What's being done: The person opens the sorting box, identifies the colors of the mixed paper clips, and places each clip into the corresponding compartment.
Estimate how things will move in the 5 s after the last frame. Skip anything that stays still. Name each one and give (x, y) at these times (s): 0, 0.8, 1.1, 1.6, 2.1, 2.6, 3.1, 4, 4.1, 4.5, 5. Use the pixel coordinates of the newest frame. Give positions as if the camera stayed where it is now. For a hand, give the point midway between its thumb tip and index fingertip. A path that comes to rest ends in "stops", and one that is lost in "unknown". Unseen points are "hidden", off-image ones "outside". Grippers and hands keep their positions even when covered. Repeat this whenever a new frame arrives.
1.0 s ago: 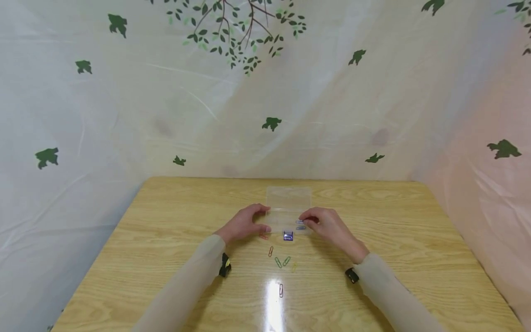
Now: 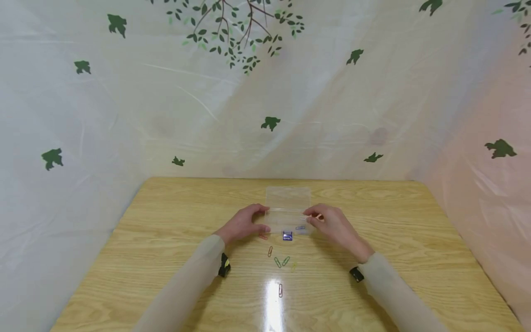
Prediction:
pink paper clip: hidden hidden hidden (260, 229) (260, 229) (260, 230) (259, 230) (256, 224) (257, 222) (268, 215) (286, 214)
left hand: (270, 218) (270, 217) (268, 215) (261, 217) (260, 227) (262, 230) (259, 230) (257, 221) (258, 219) (268, 215) (286, 214)

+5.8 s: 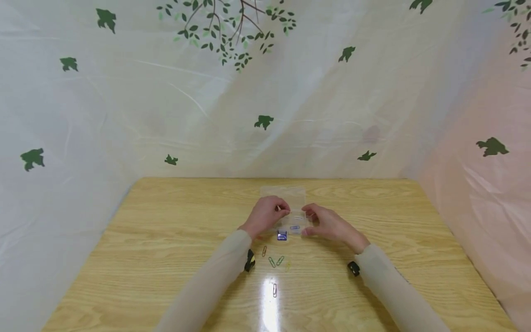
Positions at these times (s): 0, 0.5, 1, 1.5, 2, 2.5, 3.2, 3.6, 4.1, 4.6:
pink paper clip: (256, 236) (256, 236) (256, 236) (256, 236) (256, 236) (256, 240) (257, 243) (257, 243) (261, 237) (266, 229)
left hand: (290, 212) (291, 214) (290, 210) (263, 219) (256, 236) (258, 240) (256, 242) (257, 241) (260, 235) (266, 228)

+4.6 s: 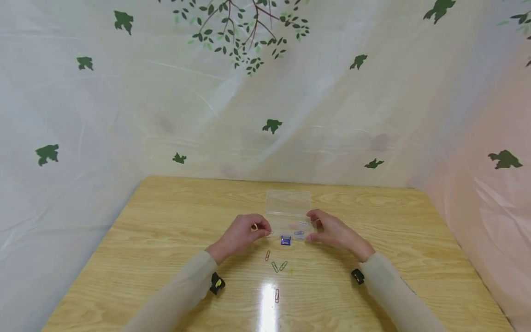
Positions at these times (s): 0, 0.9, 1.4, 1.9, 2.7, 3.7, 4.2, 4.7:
pink paper clip: (270, 233) (291, 220) (295, 214) (298, 215) (295, 218) (291, 221) stops
left hand: (271, 232) (290, 219) (294, 214) (297, 215) (294, 218) (267, 211) (266, 218) (270, 221)

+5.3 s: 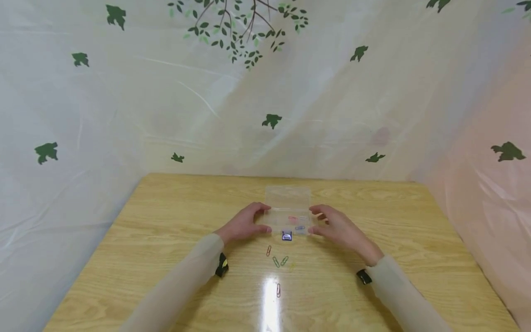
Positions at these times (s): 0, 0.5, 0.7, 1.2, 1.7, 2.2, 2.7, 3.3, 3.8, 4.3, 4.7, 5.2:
yellow paper clip: (292, 267) (292, 267) (292, 267) (292, 267) (292, 267) (292, 267) (292, 267) (292, 269) (293, 269) (289, 252) (285, 236) (281, 224)
right hand: (310, 218) (309, 228) (305, 234) (295, 250) (292, 261) (292, 268) (292, 270) (294, 271) (294, 267) (292, 251) (289, 238) (285, 225)

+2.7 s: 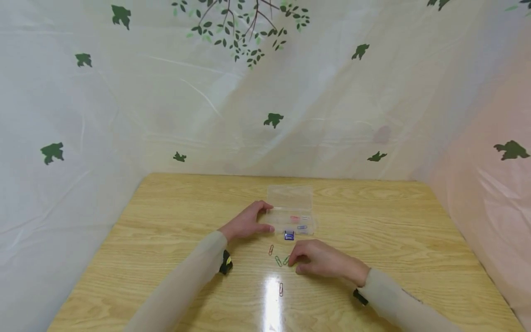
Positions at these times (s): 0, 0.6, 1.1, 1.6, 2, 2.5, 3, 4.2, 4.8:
yellow paper clip: (294, 267) (294, 268) (294, 267) (291, 250) (286, 234) (283, 222) (277, 216) (274, 222) (274, 222)
right hand: (293, 268) (296, 269) (295, 265) (293, 249) (291, 236) (287, 223) (280, 216) (277, 223) (279, 231)

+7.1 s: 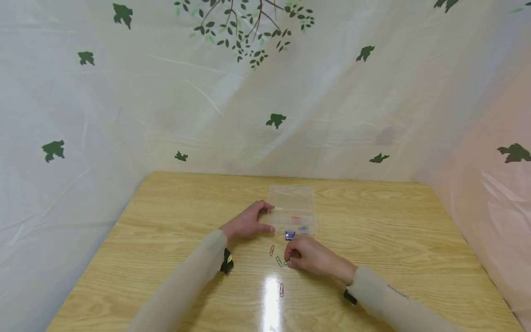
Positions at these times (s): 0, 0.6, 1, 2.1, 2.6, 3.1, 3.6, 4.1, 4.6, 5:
green paper clip: (286, 262) (286, 263) (288, 256) (292, 214) (289, 208) (286, 206) (287, 208) (286, 211) stops
right hand: (288, 263) (288, 263) (291, 253) (294, 214) (291, 208) (288, 206) (289, 207) (288, 210) stops

